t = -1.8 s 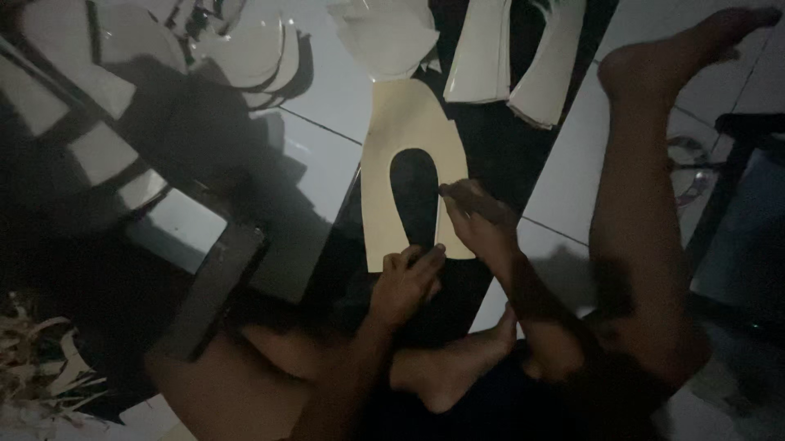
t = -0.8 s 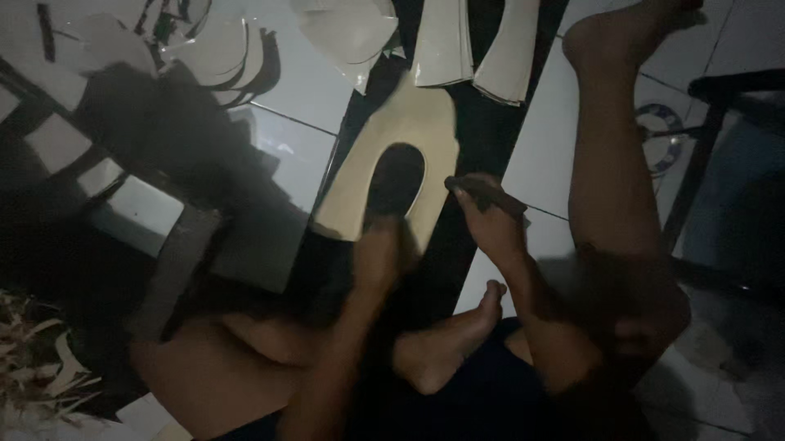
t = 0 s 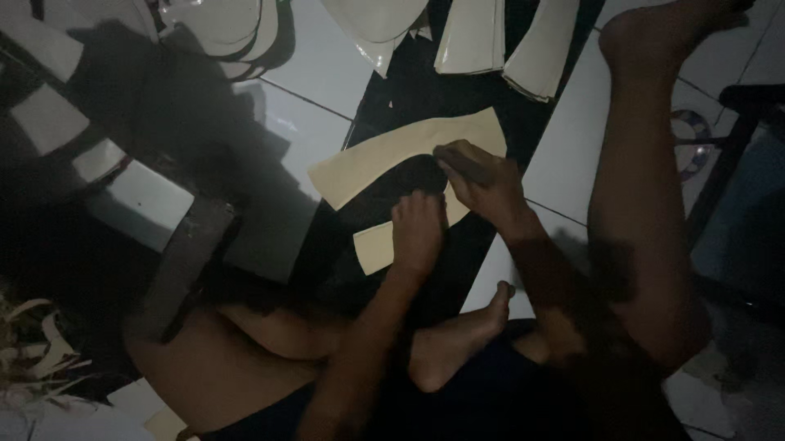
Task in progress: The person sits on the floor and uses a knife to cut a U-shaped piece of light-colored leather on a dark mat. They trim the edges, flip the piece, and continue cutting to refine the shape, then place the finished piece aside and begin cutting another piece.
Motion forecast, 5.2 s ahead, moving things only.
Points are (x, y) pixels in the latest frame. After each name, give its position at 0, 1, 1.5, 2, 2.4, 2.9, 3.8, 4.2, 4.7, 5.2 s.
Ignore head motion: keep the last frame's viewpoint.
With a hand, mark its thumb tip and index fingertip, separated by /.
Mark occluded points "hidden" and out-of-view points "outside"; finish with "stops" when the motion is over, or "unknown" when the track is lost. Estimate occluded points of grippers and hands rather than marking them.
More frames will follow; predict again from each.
U-shaped cream leather piece with yellow backing: (451, 132) (439, 139) (441, 140) (448, 213) (382, 196) (392, 200) (384, 205) (418, 216) (398, 218) (417, 231)
dark hammer-like hand tool: (466, 165) (474, 173) (477, 179) (513, 183) (478, 195) (490, 90) (488, 139) (495, 182) (421, 243) (505, 211)
left hand: (436, 211)/(433, 200) (437, 217)/(438, 198) (442, 210)/(434, 187) (416, 210)/(411, 199) (443, 226)/(440, 198) (446, 235)/(445, 205) (447, 224)/(448, 200) (421, 251)/(423, 223) (415, 261)/(373, 217) (419, 260)/(372, 214)
right hand: (445, 161)/(438, 148) (448, 168)/(449, 162) (448, 173)/(448, 164) (480, 182)/(481, 173) (448, 180)/(452, 170) (455, 88)/(460, 83) (459, 141)/(466, 136) (469, 186)/(465, 177) (400, 240)/(396, 223) (473, 213)/(472, 196)

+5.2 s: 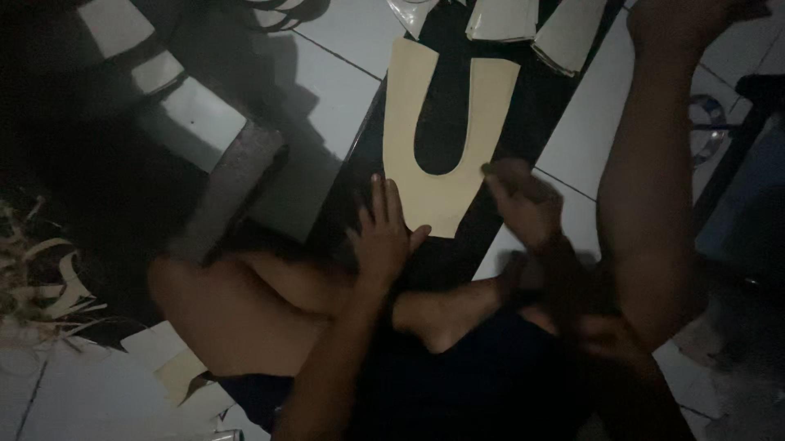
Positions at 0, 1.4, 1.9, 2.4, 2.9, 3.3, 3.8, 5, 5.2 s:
U-shaped cream leather piece with yellow backing: (433, 196) (495, 127) (502, 96) outside (527, 12) stops
dark hammer-like hand tool: (519, 183) hidden hidden (543, 171) (532, 154) (571, 169) (541, 160) (605, 178) (605, 178)
U-shaped pale leather piece with yellow tip: hidden hidden hidden hidden hidden hidden hidden (524, 130) (509, 135)
left hand: (429, 231)/(385, 183) (435, 157)/(426, 141) (439, 109)/(431, 137) (452, 143)/(447, 135) (519, 247)/(526, 269) (359, 187)/(342, 158) outside (455, 174)/(440, 167) (480, 143)/(442, 85)
right hand: (488, 182)/(487, 166) (531, 180)/(519, 169) (546, 163)/(547, 152) outside (513, 181)/(515, 142) (574, 183)/(577, 167) (532, 170)/(540, 167) (520, 170)/(517, 154) (509, 195)/(506, 189)

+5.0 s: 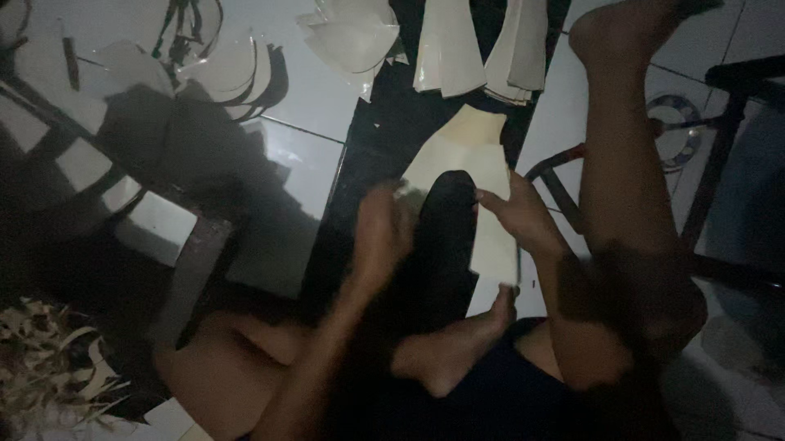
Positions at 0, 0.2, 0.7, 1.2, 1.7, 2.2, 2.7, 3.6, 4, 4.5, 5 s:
U-shaped pale leather piece with yellow tip: (460, 154) (447, 162) (332, 172) (312, 181) (300, 203) (300, 203) (300, 203) (300, 203) (300, 203) (300, 203) (325, 199)
left hand: (411, 206)/(399, 200) (427, 172)/(383, 126) (348, 202)/(337, 193) (358, 232)/(332, 236) (379, 290)/(375, 270) (376, 264)/(375, 245) (286, 221)/(279, 202) (478, 311)/(479, 295) (477, 306)/(479, 289) (196, 284)/(182, 269) (420, 251)/(426, 229)
right hand: (473, 191)/(472, 174) (470, 216)/(471, 209) (457, 196)/(463, 175) (432, 215)/(430, 197) outside outside (592, 54)/(687, 1) outside/(709, 8) outside/(692, 2) outside/(716, 5) (472, 200)/(482, 171)

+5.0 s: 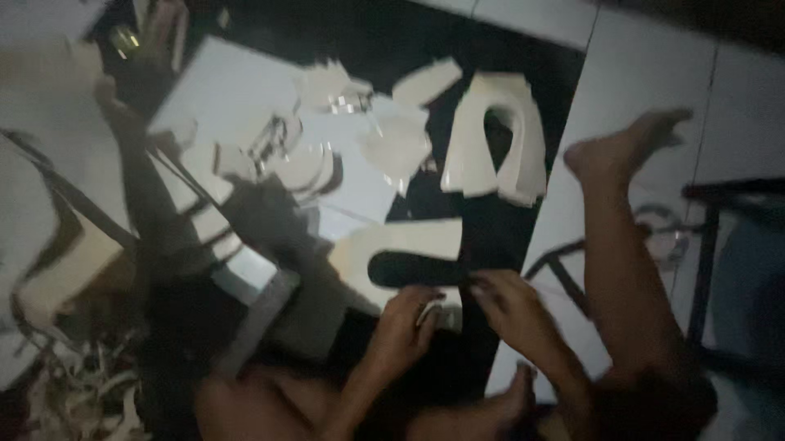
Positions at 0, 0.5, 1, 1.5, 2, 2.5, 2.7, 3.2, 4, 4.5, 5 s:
dark hammer-like hand tool: (556, 267) (556, 267) (556, 267) (556, 267) (518, 242) (499, 256) (499, 257) (506, 255) (491, 260) (484, 265) (482, 259)
U-shaped pale leather piece with yellow tip: (356, 265) (362, 262) (359, 261) (364, 265) (364, 272) (365, 276) (363, 277) (370, 273) (374, 280) stops
left hand: (434, 309)/(438, 291) (446, 310)/(446, 282) (447, 307)/(446, 290) (443, 295)/(446, 287) (449, 281)/(455, 267) (451, 287)/(459, 265) (447, 289)/(456, 268) (459, 279)/(462, 268) (450, 287)/(458, 273) (451, 284)/(451, 275) (449, 286)/(452, 276)
right hand: (477, 268)/(485, 245) (466, 296)/(459, 282) (470, 298)/(458, 286) (514, 209)/(551, 178) (516, 250)/(534, 240) (489, 267)/(490, 267) (490, 270)/(501, 287) (496, 268)/(499, 271) (483, 274)/(485, 264) (476, 280)/(481, 275) (477, 276)/(472, 262)

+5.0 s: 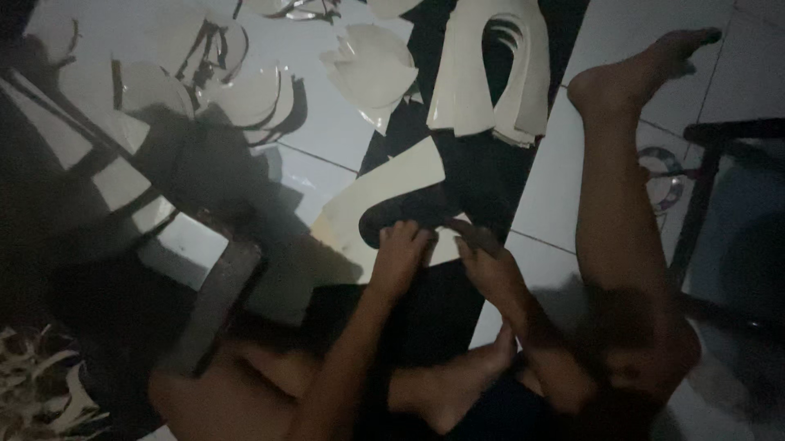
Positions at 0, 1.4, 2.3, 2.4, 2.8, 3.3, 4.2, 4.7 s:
dark hammer-like hand tool: (473, 235) (455, 255) (463, 250) (474, 241) (470, 239) (468, 239) (457, 245) (459, 250)
U-shaped pale leather piece with yellow tip: (345, 236) (347, 238) (352, 240) (362, 246) (365, 244) (363, 241) (362, 232) (362, 230)
left hand: (425, 249)/(429, 238) (417, 257)/(412, 248) (415, 255)/(415, 247) (427, 247)/(429, 238) (432, 254)/(430, 238) (422, 253)/(431, 238) (425, 253)/(423, 242) (410, 261)/(417, 252)
right hand: (459, 244)/(452, 226) (441, 261)/(444, 247) (449, 251)/(444, 233) (458, 244)/(451, 233) (451, 240)/(451, 225) (450, 242)/(446, 226) (448, 255)/(443, 238) (447, 260)/(449, 247)

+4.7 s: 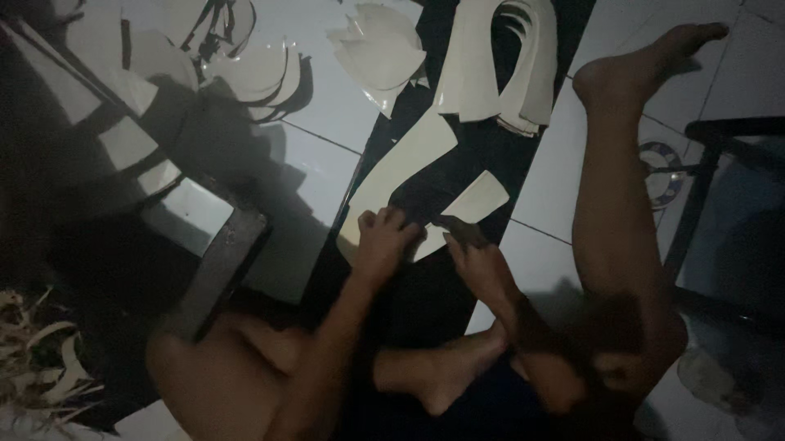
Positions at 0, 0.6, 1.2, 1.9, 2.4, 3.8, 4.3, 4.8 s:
U-shaped pale leather piece with yellow tip: (364, 208) (364, 210) (385, 212) (384, 219) (389, 201) (428, 255) stops
left hand: (412, 242)/(419, 233) (417, 239)/(419, 226) (441, 237)/(437, 223) (438, 244)/(441, 233) (433, 237)/(436, 223) (427, 244)/(431, 233) (425, 239)/(424, 225) (423, 240)/(424, 231)
right hand: (449, 242)/(451, 229) (440, 245)/(438, 225) (458, 230)/(467, 228) (459, 241)/(466, 233) (461, 236)/(463, 226) (452, 244)/(450, 222) (448, 249)/(445, 231) (447, 246)/(446, 228)

